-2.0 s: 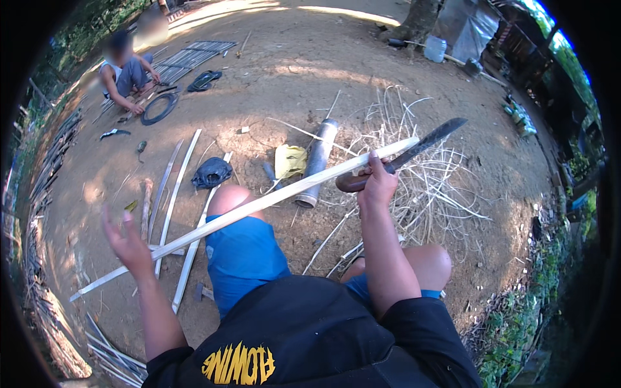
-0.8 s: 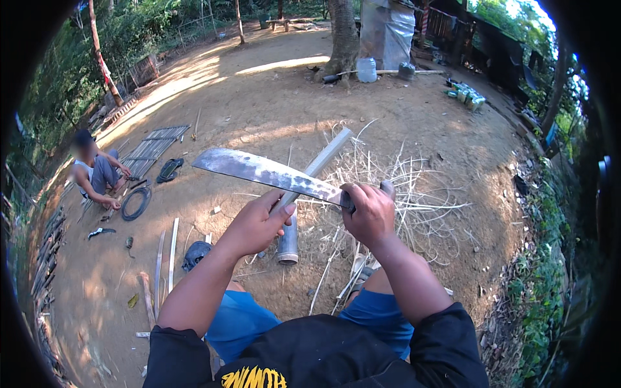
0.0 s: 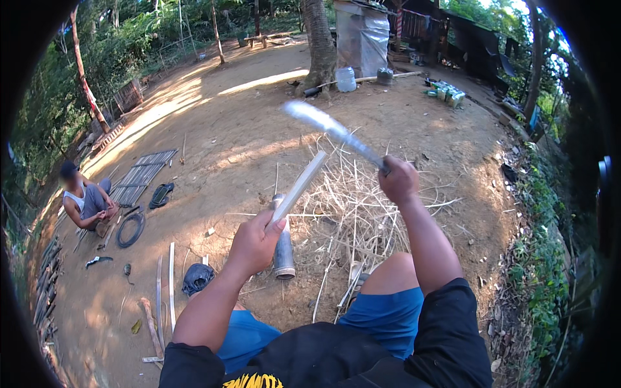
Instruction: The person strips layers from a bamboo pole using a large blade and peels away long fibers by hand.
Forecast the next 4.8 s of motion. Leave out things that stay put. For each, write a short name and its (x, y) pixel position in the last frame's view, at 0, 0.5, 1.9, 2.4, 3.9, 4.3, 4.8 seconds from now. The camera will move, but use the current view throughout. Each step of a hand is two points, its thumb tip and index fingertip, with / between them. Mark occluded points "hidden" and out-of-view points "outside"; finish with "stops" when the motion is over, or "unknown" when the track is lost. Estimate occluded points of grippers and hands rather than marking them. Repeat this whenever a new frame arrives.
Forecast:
machete with brown handle: (347, 138) (285, 202) (307, 208) (343, 188) (420, 172) (362, 201) (330, 225)
flat gray metal file: (298, 189) (298, 188) (305, 193) (303, 200) (314, 229) (306, 220) (311, 212)
left hand: (285, 220)/(282, 222) (284, 222)/(277, 223) (286, 234)/(289, 236) (288, 234)/(290, 237) (296, 258)/(294, 258) (295, 248)/(290, 248) (295, 246)/(294, 248)
right hand: (389, 166)/(391, 166) (342, 206)/(342, 204) (365, 219)/(366, 213) (399, 202)/(400, 198) (426, 217)/(427, 214) (399, 236)/(402, 231) (387, 237)/(390, 233)

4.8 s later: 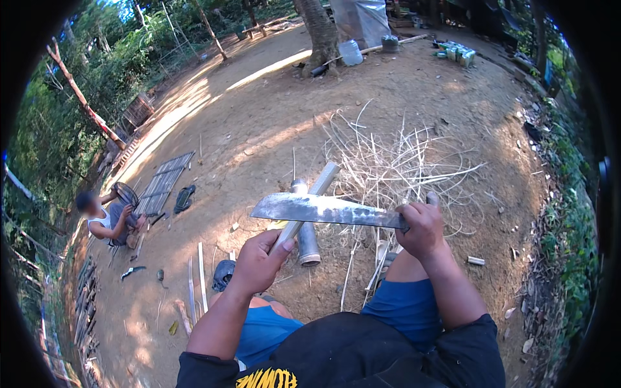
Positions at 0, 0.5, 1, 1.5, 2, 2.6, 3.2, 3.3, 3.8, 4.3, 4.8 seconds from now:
machete with brown handle: (335, 210) (404, 160) (331, 217) (335, 217) (347, 213) (368, 200) (471, 135) (446, 145) (338, 126) (341, 170) (337, 171)
flat gray metal file: (308, 202) (324, 219) (324, 210) (324, 215) (324, 215) (319, 217) (328, 229) (331, 225) (332, 210) (335, 224) (336, 225)
left hand: (293, 241)/(296, 241) (305, 255)/(309, 254) (304, 249)/(309, 250) (306, 252)/(308, 252) (307, 252)/(311, 250) (306, 247)/(311, 246) (308, 256)/(314, 256) (310, 255)/(316, 255) (311, 238)/(312, 239) (315, 244)/(321, 244) (322, 243)/(326, 249)
right hand: (400, 218)/(402, 213) (424, 214)/(424, 209) (401, 223)/(403, 217) (410, 219)/(409, 212) (417, 210)/(419, 206) (433, 205)/(434, 198) (478, 181)/(480, 181) (469, 189)/(471, 187) (356, 202)/(372, 182) (374, 211)/(375, 206) (375, 211)/(376, 208)

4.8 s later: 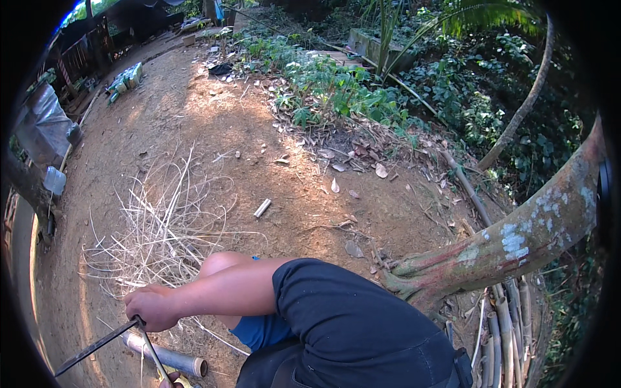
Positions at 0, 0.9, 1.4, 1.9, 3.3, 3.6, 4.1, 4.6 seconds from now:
machete with brown handle: (102, 342) (105, 347) (100, 351) (85, 303) (104, 303) (108, 297) (105, 298) (105, 291)
left hand: (169, 379)/(177, 375) (163, 380)/(174, 374) (168, 382)/(176, 376) outside/(181, 382) (176, 387)/(176, 381) (178, 386)/(179, 380) outside outside
right hand: (146, 326)/(144, 322) (142, 326)/(143, 320) (138, 325)/(140, 319) (131, 292)/(134, 289) (144, 331)/(153, 322) (143, 331)/(155, 325) (144, 331)/(153, 321) (144, 329)/(149, 322)

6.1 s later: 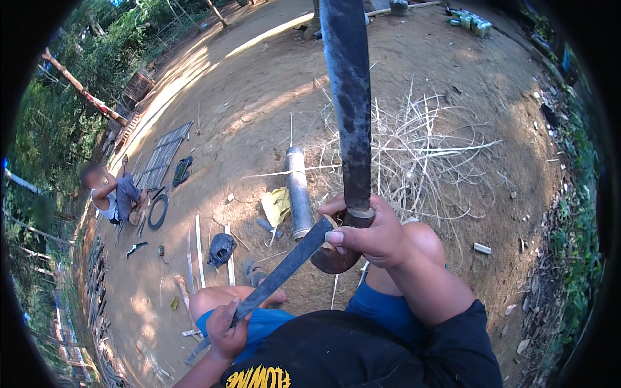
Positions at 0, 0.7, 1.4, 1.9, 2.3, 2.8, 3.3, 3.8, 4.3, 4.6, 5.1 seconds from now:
machete with brown handle: (353, 121) (348, 117) (306, 145) (287, 168) (300, 165) (284, 176) (268, 186) (282, 171) (277, 160) (276, 182) (289, 179)
flat gray metal file: (277, 276) (283, 253) hidden hidden hidden hidden hidden hidden hidden hidden hidden
long pale bamboo strip: hidden hidden hidden hidden (95, 274) (88, 319) (82, 338) (98, 296) (171, 298) (151, 306) (151, 281)
right hand: (328, 237)/(323, 212) (333, 196)/(338, 196) (319, 206)/(321, 199) (311, 217)/(315, 191) (317, 213)/(324, 190) (309, 222)/(311, 201) (299, 226)/(301, 207) (308, 215)/(307, 196) (303, 224)/(305, 186) (305, 235)/(310, 204) (309, 234)/(316, 205)

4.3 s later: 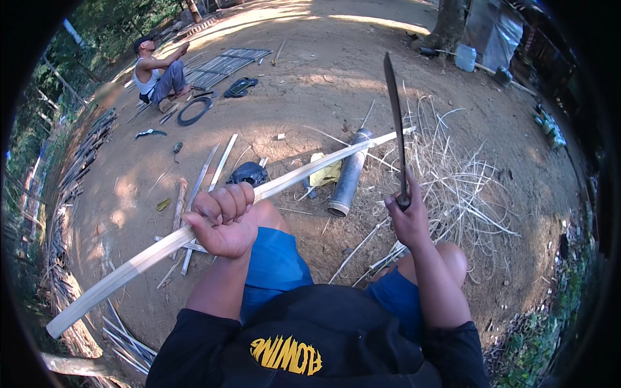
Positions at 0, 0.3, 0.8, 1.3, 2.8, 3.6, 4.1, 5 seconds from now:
machete with brown handle: (399, 136) (378, 151) (391, 156) (346, 161) (327, 160) (293, 175) (333, 165) (285, 194)
long pale bamboo strip: (247, 196) (233, 193) (238, 162) (281, 185) (300, 192) (301, 190) stops
left hand: (177, 219)/(215, 221) (112, 271)/(142, 240) (146, 214)/(174, 153) (177, 254)/(226, 216) (186, 279)/(223, 244) (187, 279)/(222, 244) (186, 278)/(221, 241) (182, 275)/(219, 239)
right hand: (388, 199)/(405, 170) (377, 208)/(392, 186) (381, 210)/(396, 190) (360, 216)/(368, 204) (344, 211)/(345, 208) (336, 222)/(336, 214) (352, 216)/(354, 211) (341, 222)/(343, 215)

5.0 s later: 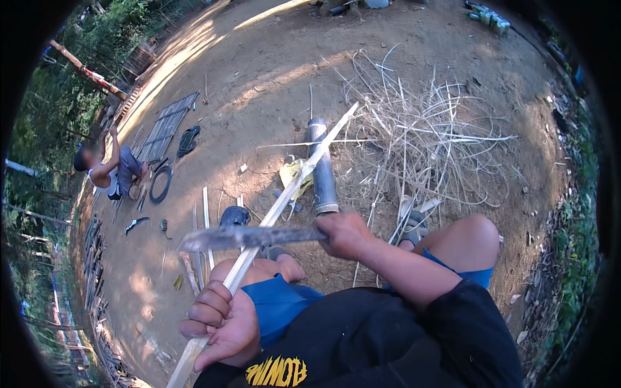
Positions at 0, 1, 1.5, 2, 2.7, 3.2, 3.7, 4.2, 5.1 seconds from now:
machete with brown handle: (262, 237) (313, 171) (353, 161) (265, 208) (294, 172) (258, 228) (252, 257) (309, 200) (278, 230)
long pale bamboo strip: (256, 243) (248, 247) (245, 249) (229, 245) (169, 277) (211, 275) (231, 260) (237, 271) (224, 271)
left hand: (197, 370)/(210, 328) (189, 357)/(202, 313) (184, 363)/(197, 319) (164, 359)/(177, 317) (130, 370)/(111, 324) (169, 362)/(185, 305) (178, 367)/(198, 312) (184, 373)/(203, 320) outside/(168, 346)
right hand: (329, 235)/(327, 227) (353, 202)/(349, 192) (369, 201)/(368, 191) (320, 243)/(313, 223) (324, 240)/(327, 196) (313, 268)/(310, 245) (327, 273)/(329, 265) (351, 249)/(351, 242) (340, 249)/(340, 241)

